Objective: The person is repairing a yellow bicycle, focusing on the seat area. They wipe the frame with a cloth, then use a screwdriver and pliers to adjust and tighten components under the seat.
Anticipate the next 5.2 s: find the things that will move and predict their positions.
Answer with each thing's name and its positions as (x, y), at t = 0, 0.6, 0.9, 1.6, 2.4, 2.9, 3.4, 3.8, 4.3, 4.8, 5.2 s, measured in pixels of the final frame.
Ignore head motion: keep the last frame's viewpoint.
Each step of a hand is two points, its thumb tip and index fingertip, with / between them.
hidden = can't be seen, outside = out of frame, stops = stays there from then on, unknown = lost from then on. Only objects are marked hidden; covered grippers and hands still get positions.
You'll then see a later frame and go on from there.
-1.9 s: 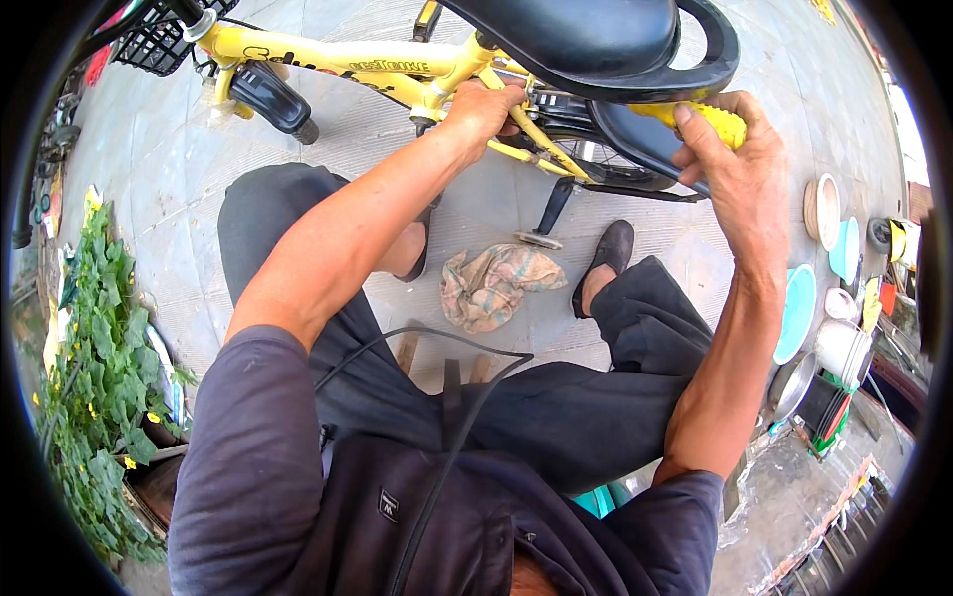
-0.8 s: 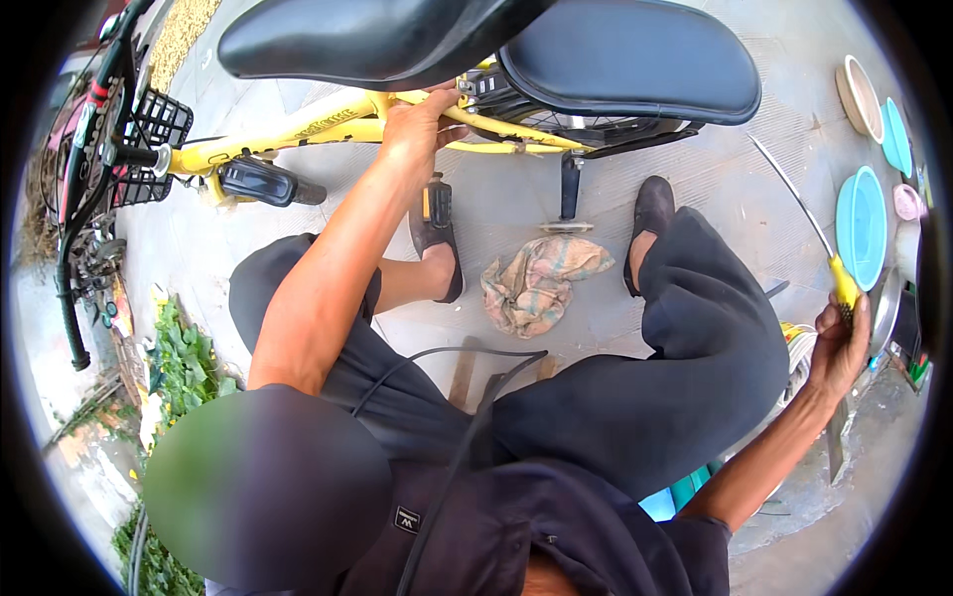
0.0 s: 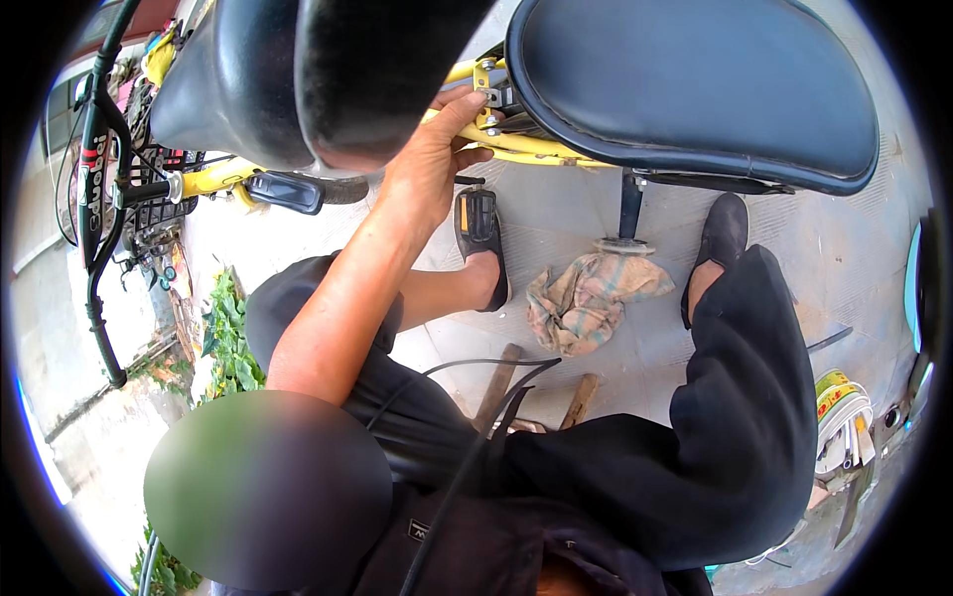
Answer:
left hand: (473, 96)/(479, 92) (475, 104)/(478, 95) (471, 102)/(474, 96) (481, 101)/(482, 98) (476, 107)/(484, 93) (492, 107)/(492, 104) (507, 107)/(511, 100) (510, 109)/(513, 100) (510, 110)/(512, 91) (469, 96)/(477, 84) (432, 83)/(444, 76)
right hand: (768, 394)/(757, 387) (764, 386)/(753, 380) (764, 382)/(754, 377) (764, 382)/(755, 377) (771, 385)/(762, 379) (797, 369)/(789, 362) (789, 362)/(783, 354) (775, 354)/(769, 348) (760, 356)/(756, 351) (721, 376)/(719, 373) (704, 399)/(711, 398)

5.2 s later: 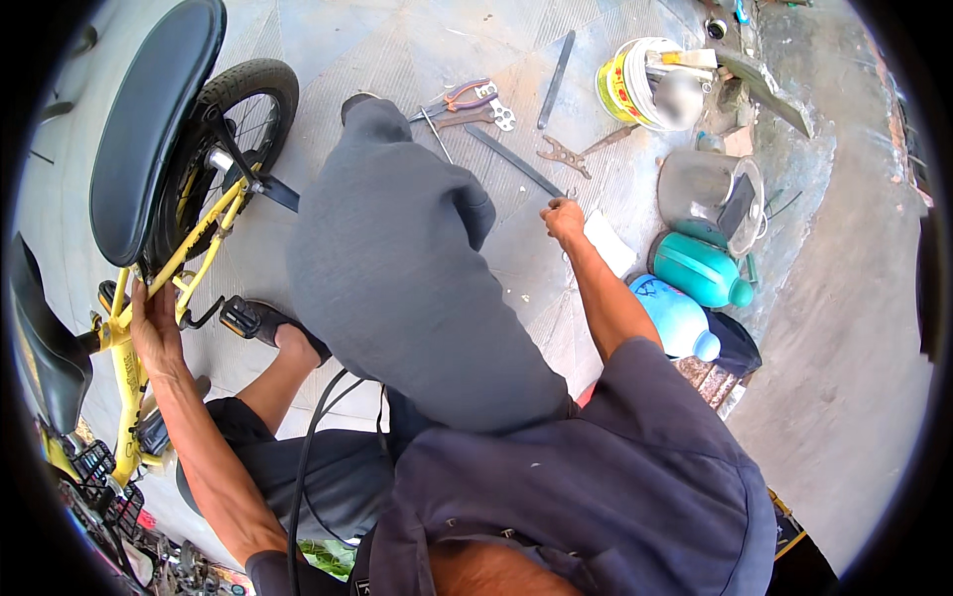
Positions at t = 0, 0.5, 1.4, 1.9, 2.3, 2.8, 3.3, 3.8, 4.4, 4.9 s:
silver multi-hole wrench: (497, 109) (497, 109) (511, 122) (428, 11) (188, 264) (174, 244) (171, 256) (153, 240) (151, 246) (143, 262)
left hand: (139, 287)/(143, 275) (135, 294)/(139, 280) (140, 294)/(140, 281) (152, 274)/(155, 254) (159, 259)/(158, 242) (155, 266)/(155, 248) (153, 267)/(157, 260) (153, 263)/(153, 246) stops
right hand: (544, 212)/(551, 204) (520, 162)/(528, 153) (504, 131)/(511, 133) (439, 57)/(435, 38) (166, 312)/(169, 289) (160, 282)/(166, 253) (168, 310)/(161, 260) (123, 274)/(156, 260) (114, 291)/(146, 262) (133, 317)/(146, 289)

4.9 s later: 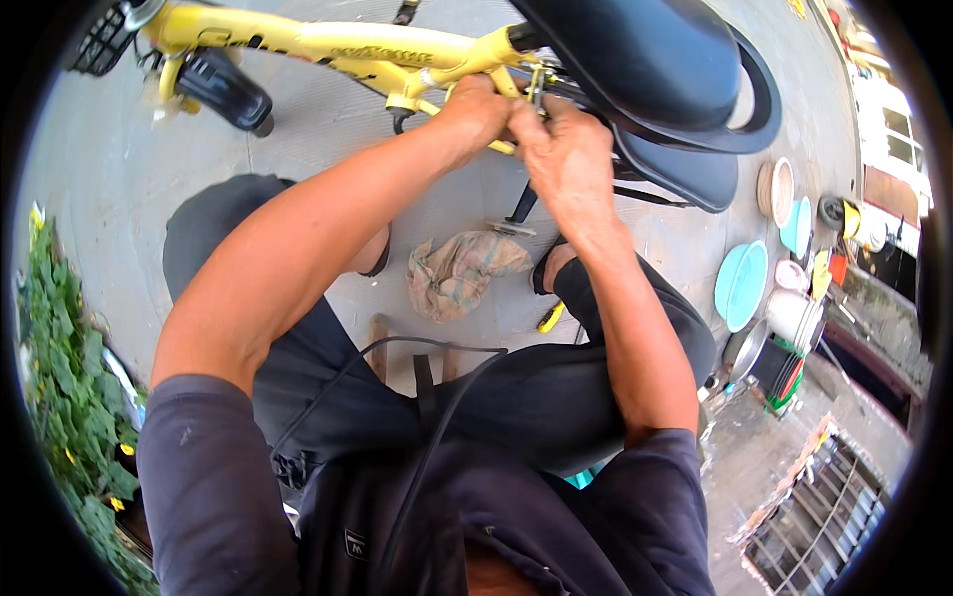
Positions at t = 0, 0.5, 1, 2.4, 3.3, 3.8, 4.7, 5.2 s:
silver multi-hole wrench: (536, 92) (497, 97) (485, 86) hidden (504, 97) (498, 112) (496, 101) hidden
left hand: (532, 106)/(531, 91) (470, 75)/(493, 90) (494, 88)/(503, 101) (489, 99)/(495, 103) (479, 76)/(493, 78) (481, 89)/(490, 93) (485, 85)/(494, 92) (482, 106)/(480, 103)
right hand: (523, 102)/(531, 110) (489, 125)/(503, 127) (483, 121)/(495, 118) (484, 117)/(489, 108) (496, 144)/(526, 107) (494, 154)/(525, 110) (496, 145)/(517, 113) (482, 117)/(486, 104)

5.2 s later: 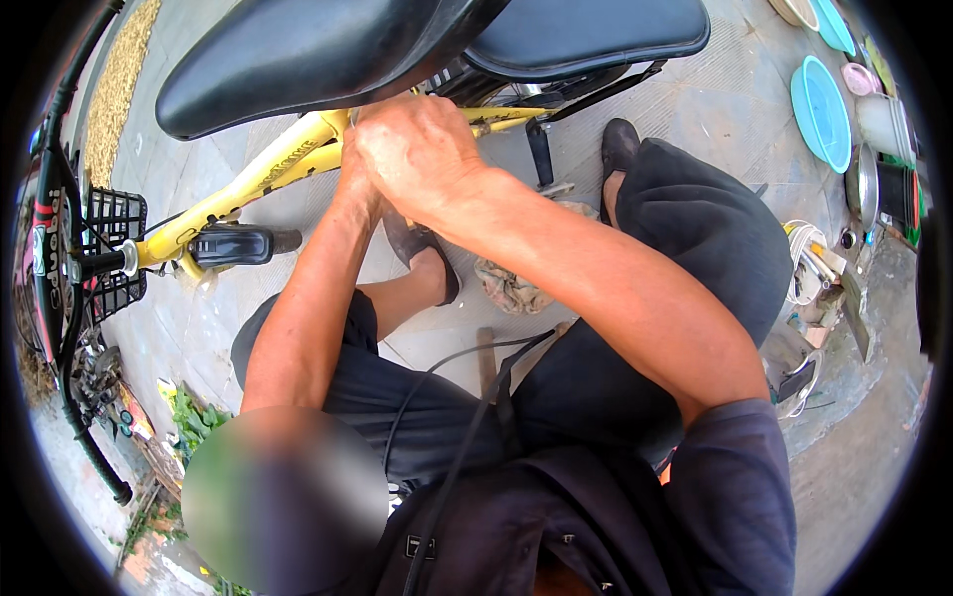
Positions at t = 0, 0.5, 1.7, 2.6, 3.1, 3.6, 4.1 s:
silver multi-hole wrench: hidden hidden (370, 138) (380, 143) (403, 140) (412, 123) (428, 99)
left hand: (408, 124)/(410, 120) (390, 116)/(405, 108) (382, 116)/(398, 103) (400, 108)/(407, 110) (413, 99)/(414, 88) (421, 90)/(423, 82) (426, 89)/(434, 83)
right hand: (383, 149)/(383, 134) (375, 147)/(375, 138) (403, 159)/(402, 127) (416, 161)/(403, 108) (424, 162)/(413, 111) (412, 136)/(410, 103) (436, 122)/(431, 93)

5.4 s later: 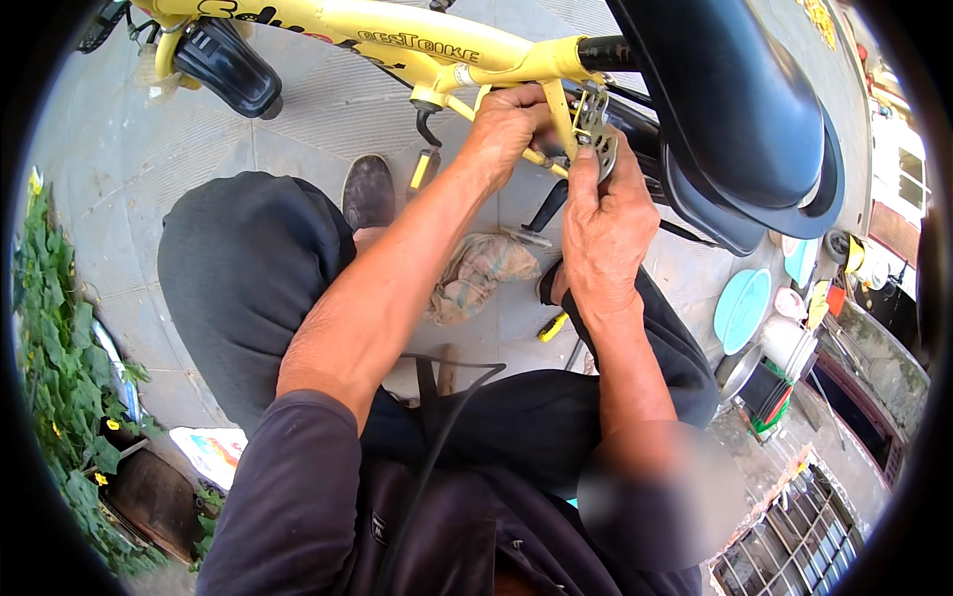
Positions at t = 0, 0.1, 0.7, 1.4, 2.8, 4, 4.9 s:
left hand: (558, 107)/(568, 102) (558, 107)/(568, 101) (560, 107)/(570, 103) (552, 106)/(564, 106) (593, 131)/(555, 150) (583, 203)/(564, 199) (567, 215)/(566, 211)
right hand: (578, 154)/(607, 128) (576, 154)/(599, 128) (575, 160)/(601, 130) (547, 159)/(585, 122) (523, 169)/(561, 140) (605, 106)/(586, 120) (591, 144)/(602, 118)

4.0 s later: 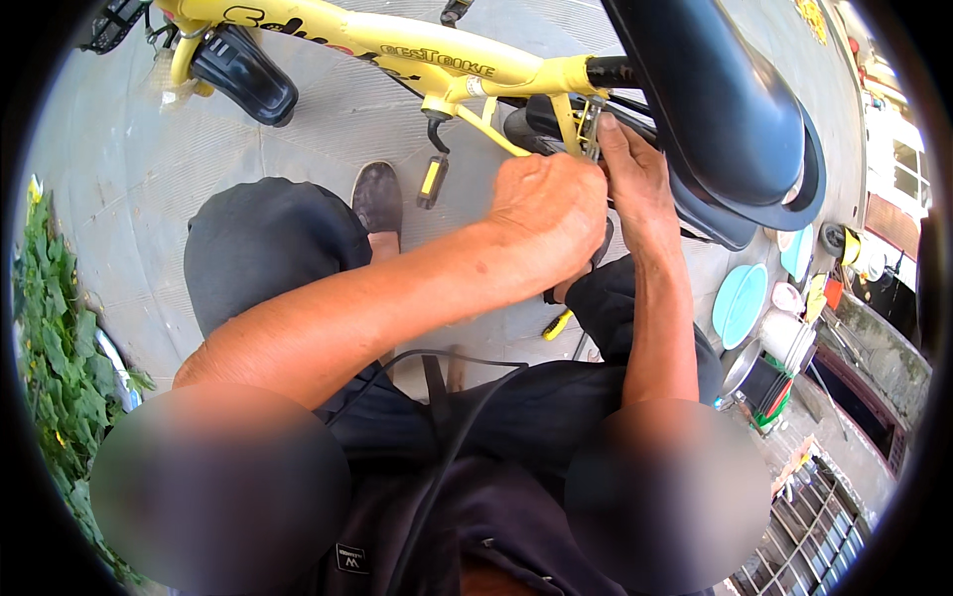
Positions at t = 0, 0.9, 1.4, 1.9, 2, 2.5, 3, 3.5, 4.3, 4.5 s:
left hand: (589, 205)/(571, 202) (575, 217)/(573, 213) (571, 219)/(572, 204) (564, 212)/(564, 211) (567, 204)/(563, 200) (561, 221)/(559, 218) (569, 196)/(570, 185) (573, 194)/(573, 176) (566, 219)/(562, 215) (568, 217)/(562, 214)
right hand: (607, 115)/(588, 127) (597, 152)/(604, 125) (589, 147)/(596, 119) (585, 145)/(599, 115) (586, 142)/(600, 113) (581, 155)/(598, 118) (603, 134)/(597, 115) (602, 135)/(600, 117) (586, 156)/(597, 122) (586, 156)/(596, 122)

